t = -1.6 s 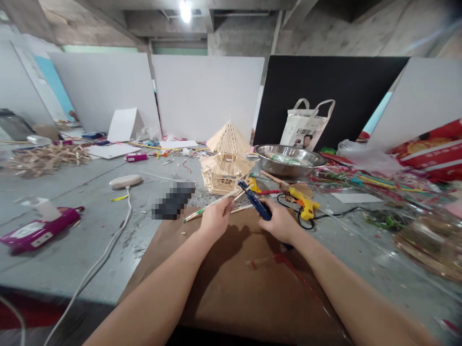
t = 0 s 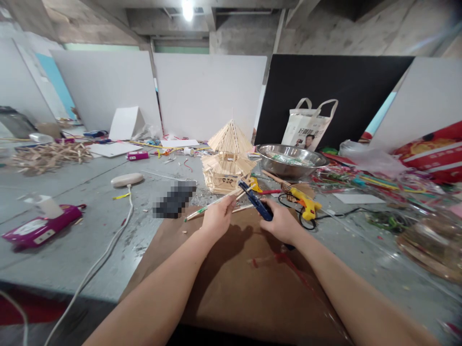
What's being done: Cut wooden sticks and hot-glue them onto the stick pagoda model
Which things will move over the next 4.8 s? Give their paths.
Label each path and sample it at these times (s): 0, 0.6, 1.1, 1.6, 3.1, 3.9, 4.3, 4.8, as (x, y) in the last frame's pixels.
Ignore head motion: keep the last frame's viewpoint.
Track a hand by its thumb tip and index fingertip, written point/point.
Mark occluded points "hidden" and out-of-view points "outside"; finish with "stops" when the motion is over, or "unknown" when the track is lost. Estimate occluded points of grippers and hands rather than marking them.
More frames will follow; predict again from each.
left hand: (234, 202)/(237, 199) (234, 203)/(236, 203) (234, 202)/(235, 200) (234, 201)/(237, 204) (235, 203)/(233, 211) stops

